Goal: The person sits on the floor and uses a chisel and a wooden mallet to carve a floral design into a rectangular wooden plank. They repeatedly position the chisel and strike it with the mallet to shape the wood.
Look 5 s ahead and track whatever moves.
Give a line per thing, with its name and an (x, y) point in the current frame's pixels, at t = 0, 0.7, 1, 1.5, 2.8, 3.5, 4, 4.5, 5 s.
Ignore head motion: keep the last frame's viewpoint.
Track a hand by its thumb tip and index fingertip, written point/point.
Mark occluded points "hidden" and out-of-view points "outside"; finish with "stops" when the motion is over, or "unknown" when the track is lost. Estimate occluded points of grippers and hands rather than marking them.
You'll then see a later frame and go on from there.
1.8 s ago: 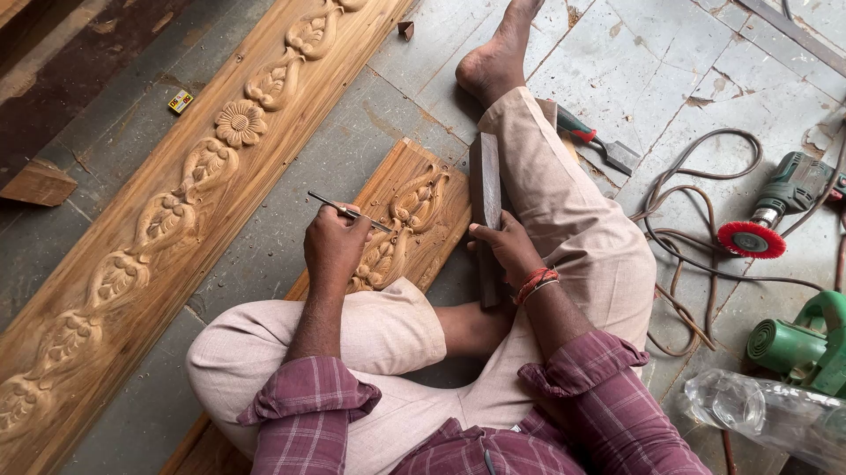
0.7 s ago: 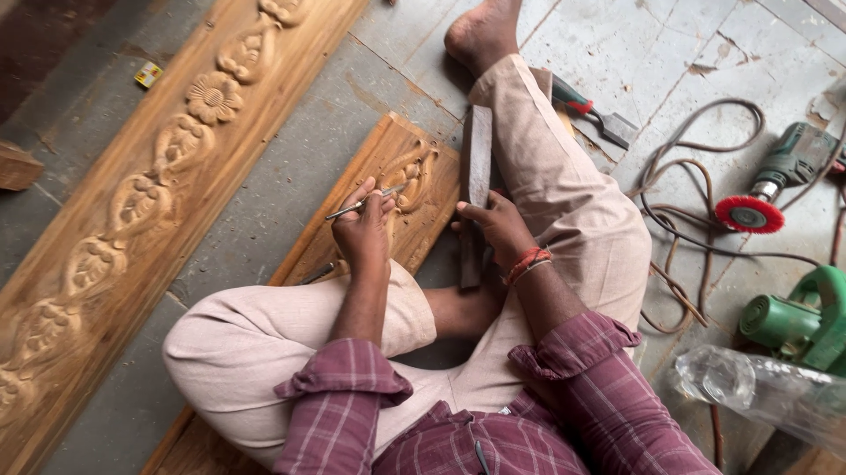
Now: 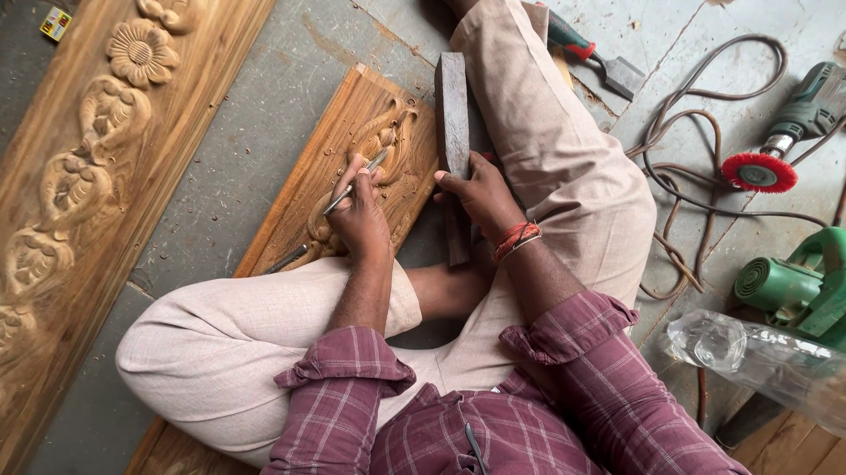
thin metal carving chisel: (354, 182) (357, 182) (356, 181) (354, 182) (358, 187) (379, 196) (401, 183) (393, 176) (380, 177)
dark wooden mallet: (455, 156) (454, 150) (454, 148) (452, 149) (450, 154) (449, 177) (459, 172) (460, 164) (472, 145)
left hand: (360, 174)/(357, 156) (361, 171)/(360, 155) (361, 170)/(358, 154) (358, 172)/(356, 155) (368, 174)/(365, 158) (391, 188)/(394, 177) (417, 181)/(417, 175) (409, 175)/(410, 169) (398, 153)/(400, 158)
right hand: (437, 175)/(441, 164) (435, 172)/(442, 164) (436, 171)/(442, 163) (434, 173)/(442, 161) (433, 177)/(434, 166) (441, 204)/(438, 201) (432, 173)/(441, 183) (438, 179)/(440, 171) (458, 177)/(463, 179)

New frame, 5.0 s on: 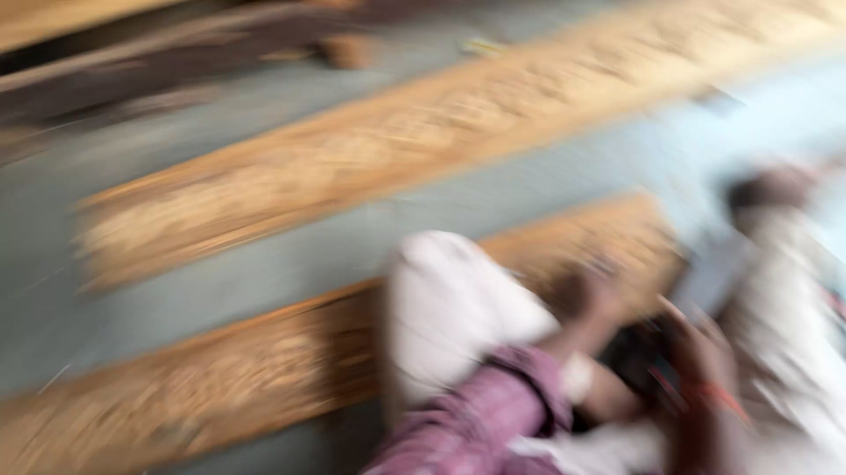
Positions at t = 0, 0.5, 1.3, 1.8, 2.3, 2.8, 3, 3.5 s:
dark wooden mallet: (701, 293) (768, 272) (724, 256) (704, 243) (674, 232) (633, 253) (641, 253) (625, 254)
left hand: (626, 264)/(621, 269) (600, 260)/(601, 250) (597, 259)/(599, 247) (597, 257)/(599, 245) (603, 261)/(607, 250) (615, 265)/(602, 252) (616, 266)/(601, 251) (619, 264)/(615, 259)
right hand: (671, 312)/(671, 317) (727, 292)/(753, 276) (688, 286)/(739, 251) (671, 295)/(715, 256) (666, 293)/(712, 248) (649, 256)/(620, 235) (648, 259)/(618, 236) (657, 259)/(634, 237)

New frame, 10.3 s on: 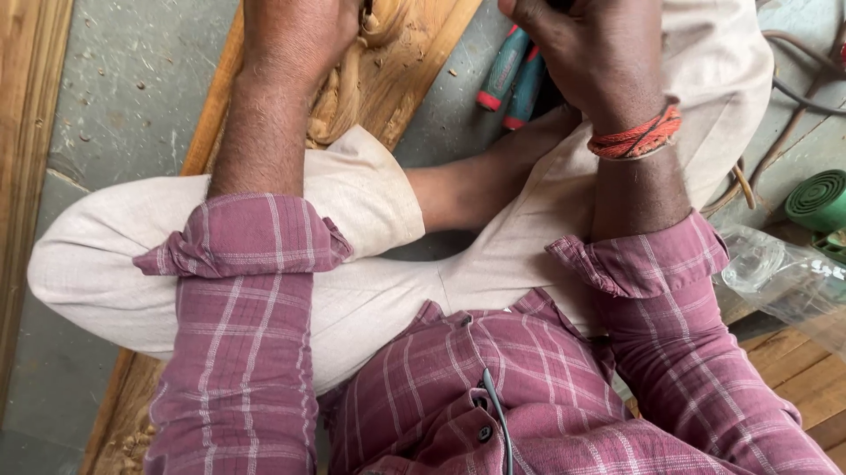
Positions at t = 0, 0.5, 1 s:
thin metal carving chisel: hidden outside (330, 2)
dark wooden mallet: (568, 11) (596, 12) (591, 1)
right hand: (521, 1)/outside outside outside

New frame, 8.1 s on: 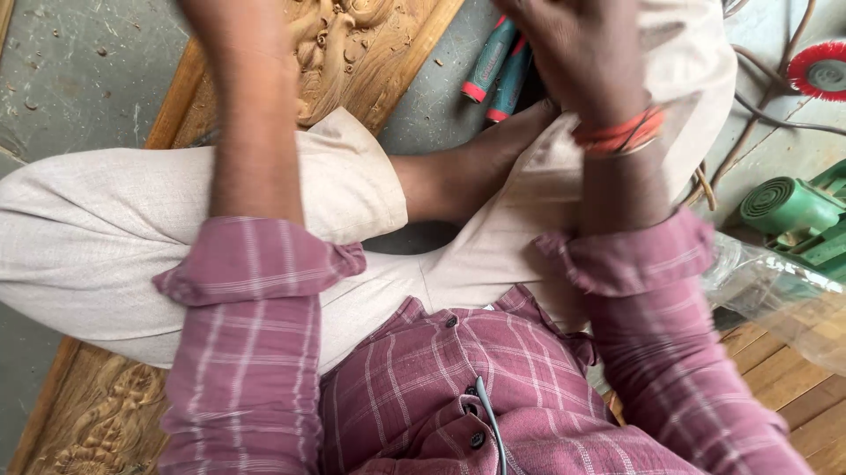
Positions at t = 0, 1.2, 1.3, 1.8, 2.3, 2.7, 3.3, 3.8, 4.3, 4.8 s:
thin metal carving chisel: hidden hidden hidden hidden outside outside outside outside (348, 34) (354, 31)
dark wooden mallet: hidden (505, 21) (503, 20) (505, 24) (498, 21) (501, 31) (511, 36) (510, 18) outside (381, 174)
left hand: outside outside outside outside outside outside outside outside outside (361, 14)/outside
right hand: outside (472, 31)/outside (472, 29)/outside (473, 31)/outside (467, 28)/outside (480, 35)/(483, 4) (506, 66)/(488, 51) (496, 63)/(501, 26) (531, 23)/(506, 50) (439, 161)/(429, 111)

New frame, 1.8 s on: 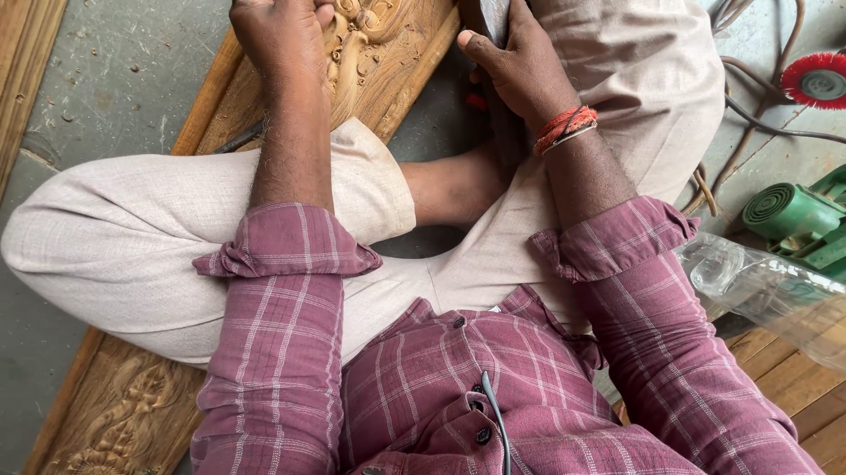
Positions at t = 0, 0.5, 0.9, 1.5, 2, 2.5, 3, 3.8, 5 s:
thin metal carving chisel: hidden outside outside outside outside (345, 46) (352, 44) (343, 56) (341, 63)
dark wooden mallet: (494, 29) (488, 26) (487, 35) (492, 36) (492, 22) outside (373, 162) (364, 149) (367, 138)
left hand: outside outside outside outside outside (354, 1)/outside (357, 30)/(385, 11) (350, 45)/(375, 26) (351, 47)/(374, 29)
right hand: (463, 38)/outside (458, 35)/outside (466, 39)/(471, 13) (487, 64)/(474, 52) (481, 62)/(487, 30) (504, 22)/(489, 49) (428, 150)/(414, 105) (425, 149)/(405, 96) (419, 141)/(408, 75)

